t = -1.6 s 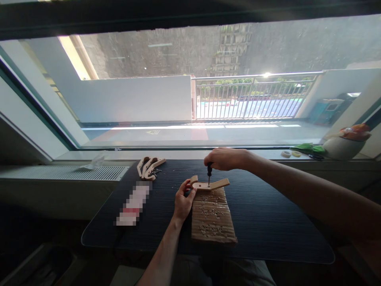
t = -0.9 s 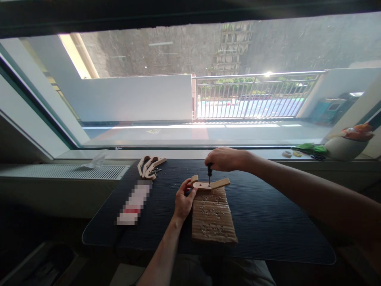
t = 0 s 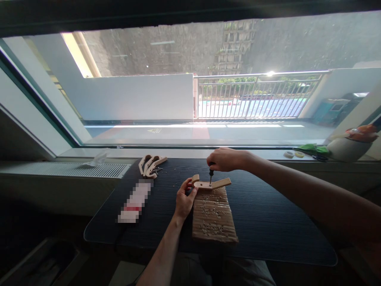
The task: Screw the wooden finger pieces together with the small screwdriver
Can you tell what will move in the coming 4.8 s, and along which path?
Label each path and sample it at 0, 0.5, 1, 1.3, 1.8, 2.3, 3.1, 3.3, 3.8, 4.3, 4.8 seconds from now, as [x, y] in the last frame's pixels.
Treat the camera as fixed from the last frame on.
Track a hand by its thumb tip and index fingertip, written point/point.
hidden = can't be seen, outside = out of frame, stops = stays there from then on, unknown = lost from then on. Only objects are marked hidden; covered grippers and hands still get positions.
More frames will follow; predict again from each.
small black-handled screwdriver: [211, 173] [211, 161] [211, 159] [213, 165] [208, 171] [209, 170] [215, 166] [223, 176] [224, 177] [218, 179] [214, 180]
corrugated cardboard pad with holes: [214, 214] [212, 214] [217, 214] [219, 216] [219, 218] [220, 219] stops
left hand: [196, 187]/[193, 179] [200, 189]/[190, 175] [204, 191]/[195, 174] [205, 190]/[198, 174] [204, 192]/[198, 181] [205, 194]/[199, 183] [202, 194]/[195, 179] [200, 194]/[195, 182] [200, 196]/[197, 186] stops
right hand: [211, 168]/[212, 170] [218, 160]/[213, 161] [211, 162]/[211, 168] [209, 169]/[211, 172] [205, 175]/[210, 178] [206, 174]/[210, 177] [216, 172]/[214, 172] [224, 186]/[222, 178] [228, 178]/[222, 176] [222, 179]/[218, 183] [218, 178]/[214, 184]

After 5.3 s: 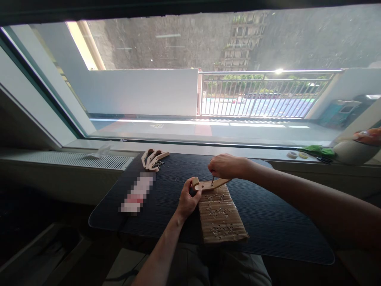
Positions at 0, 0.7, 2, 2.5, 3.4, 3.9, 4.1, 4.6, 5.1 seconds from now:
right hand: [215, 173]/[215, 174] [218, 173]/[212, 178] [220, 172]/[211, 174] [218, 173]/[214, 176] [221, 169]/[214, 173] stops

